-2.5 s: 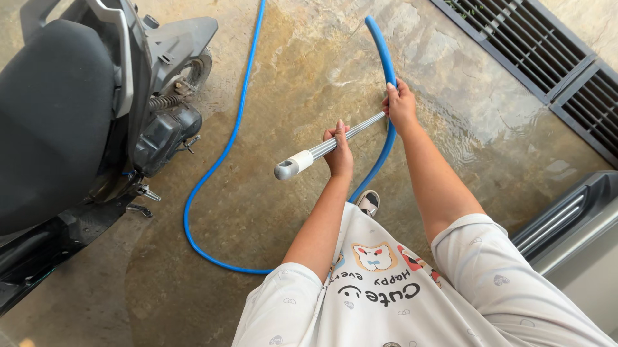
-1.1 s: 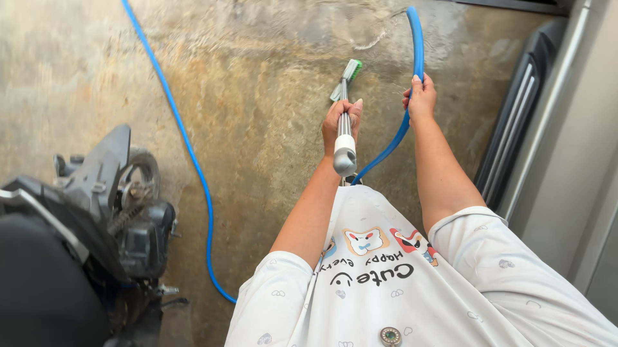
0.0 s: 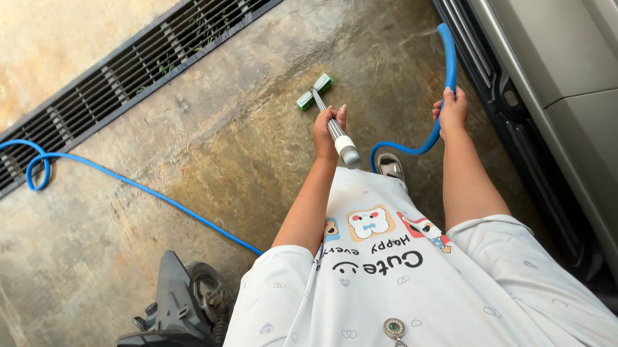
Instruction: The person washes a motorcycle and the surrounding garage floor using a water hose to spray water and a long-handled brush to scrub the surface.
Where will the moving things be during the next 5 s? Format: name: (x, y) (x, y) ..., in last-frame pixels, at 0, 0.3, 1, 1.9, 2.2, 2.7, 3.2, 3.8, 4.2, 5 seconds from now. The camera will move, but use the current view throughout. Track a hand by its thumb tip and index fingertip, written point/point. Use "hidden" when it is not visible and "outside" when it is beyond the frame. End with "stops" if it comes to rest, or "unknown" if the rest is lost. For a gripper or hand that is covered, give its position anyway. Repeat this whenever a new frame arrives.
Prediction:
long-handled scrub brush with green bristles: (329, 120) (355, 122) (437, 170) (491, 226) (521, 262) (566, 342) outside outside outside outside
blue water hose: (415, 151) (429, 171) (458, 234) (473, 298) (466, 312) outside outside outside outside outside
left hand: (344, 106)/(337, 118) (370, 107)/(362, 118) (462, 161)/(446, 167) (520, 232)/(497, 227) (536, 272)/(526, 266) outside outside outside outside outside
right hand: (449, 88)/(446, 86) (474, 125)/(471, 121) (532, 227)/(526, 222) (551, 331)/(546, 324) outside outside outside outside outside outside

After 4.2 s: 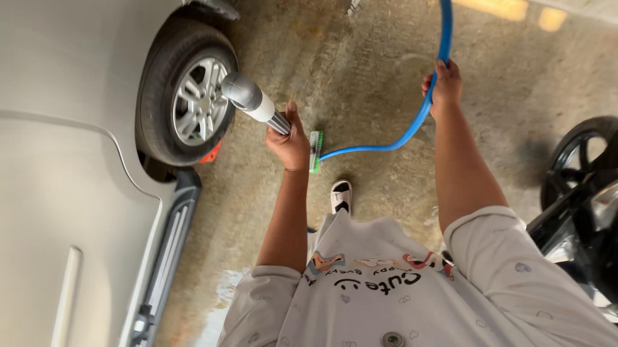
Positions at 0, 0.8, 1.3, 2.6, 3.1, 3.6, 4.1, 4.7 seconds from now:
long-handled scrub brush with green bristles: (281, 125) outside outside outside outside outside outside outside
blue water hose: (400, 144) (423, 49) outside outside (478, 27) (491, 59) (501, 90) (529, 103)
left hand: (292, 104)/(292, 127) outside outside outside outside outside outside outside
right hand: (439, 62)/(438, 59) outside outside outside outside (521, 0)/(516, 2) (542, 38)/(539, 39) (604, 49)/(600, 51)

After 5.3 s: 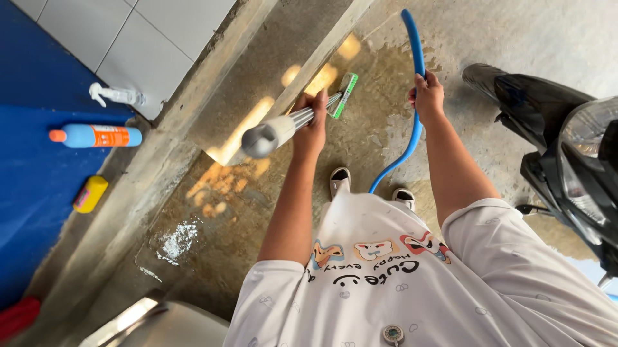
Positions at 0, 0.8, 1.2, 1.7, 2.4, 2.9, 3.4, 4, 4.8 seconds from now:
long-handled scrub brush with green bristles: (303, 117) (321, 74) (347, 62) (358, 75) (392, 157) (411, 199) (413, 212) (407, 199) (399, 154)
blue water hose: (405, 156) (432, 176) (435, 192) (444, 205) (454, 259) (459, 278) (405, 229) (400, 225) (409, 214)
left hand: (323, 94)/(321, 112) (351, 56)/(341, 72) (370, 57)/(365, 68) (385, 69)/(377, 81) (417, 147)/(400, 155) (433, 192)/(415, 192) (432, 206)/(415, 204) (427, 193)/(410, 195) (421, 144)/(401, 150)
right hand: (418, 76)/(418, 70) (465, 117)/(467, 114) (474, 144)/(478, 142) (493, 166)/(496, 163) (514, 235)/(516, 232) (532, 271)/(532, 268) (463, 225)/(471, 220) (438, 233)/(444, 225) (439, 162)/(439, 162)

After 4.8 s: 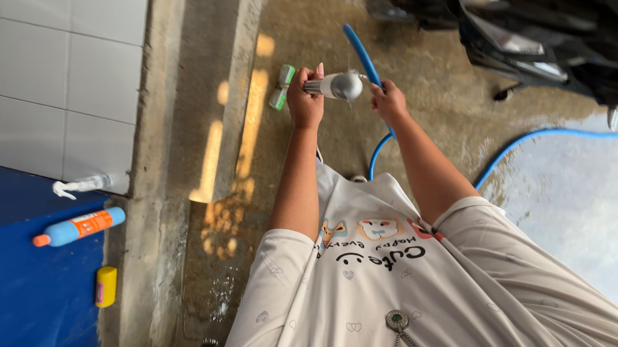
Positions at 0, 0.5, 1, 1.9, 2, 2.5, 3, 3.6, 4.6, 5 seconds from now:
long-handled scrub brush with green bristles: (313, 87) outside outside outside outside outside outside outside outside outside
blue water hose: (379, 147) (338, 73) (278, 19) outside outside outside outside outside outside outside
left hand: (323, 67)/(313, 83) outside outside outside outside outside outside outside outside outside
right hand: (373, 85)/(375, 86) outside outside outside outside outside outside outside outside outside

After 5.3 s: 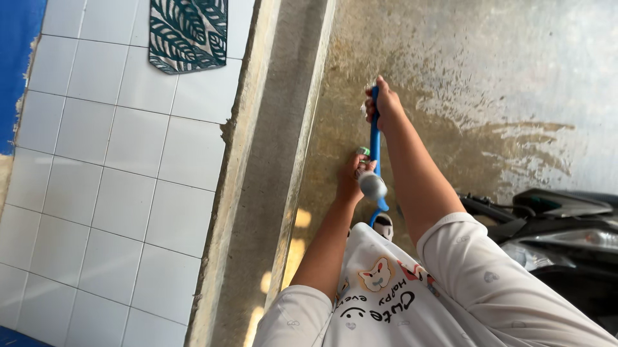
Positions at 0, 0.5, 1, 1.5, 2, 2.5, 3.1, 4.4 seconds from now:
long-handled scrub brush with green bristles: (364, 170) (340, 157) (343, 155) (339, 160) (338, 161) (344, 150) (345, 137) (392, 133)
blue water hose: (376, 159) (375, 185) (374, 193) (373, 195) (372, 190) (375, 174) (377, 180) (403, 182)
left hand: (374, 162)/(366, 158) (354, 150)/(353, 146) (356, 147)/(356, 145) (352, 152)/(352, 149) (351, 154)/(352, 152) (355, 147)/(358, 143) (359, 133)/(359, 132) (399, 132)/(400, 127)
right hand: (380, 77)/(368, 94) (363, 128)/(361, 142) (361, 137)/(360, 152) (361, 135)/(360, 148) (361, 127)/(360, 140) (363, 107)/(361, 120) (361, 134)/(361, 151) (408, 122)/(401, 136)

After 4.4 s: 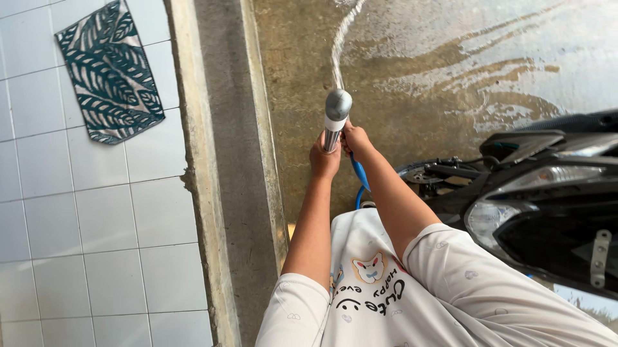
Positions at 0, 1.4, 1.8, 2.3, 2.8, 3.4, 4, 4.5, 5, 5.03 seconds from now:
long-handled scrub brush with green bristles: (331, 141) (346, 185) (357, 184) (349, 180) (352, 152) (394, 112) (411, 113) (421, 95) stops
blue water hose: (363, 178) (374, 231) (360, 227) (369, 219) (384, 184) (417, 160) (405, 172) (384, 177) (397, 180) (399, 181)
left hand: (337, 137)/(336, 132) (357, 184)/(354, 177) (365, 184)/(363, 179) (356, 178)/(354, 173) (360, 151)/(360, 146) (406, 110)/(407, 106) (426, 108)/(423, 106) (430, 99)/(433, 98) stops
right hand: (347, 120)/(346, 136) (394, 177)/(386, 185) (374, 176)/(365, 189) (384, 158)/(373, 171) (402, 107)/(394, 120) (448, 86)/(440, 99) (455, 124)/(442, 130) (423, 141)/(413, 146) (450, 144)/(438, 147) (455, 142)/(442, 145)

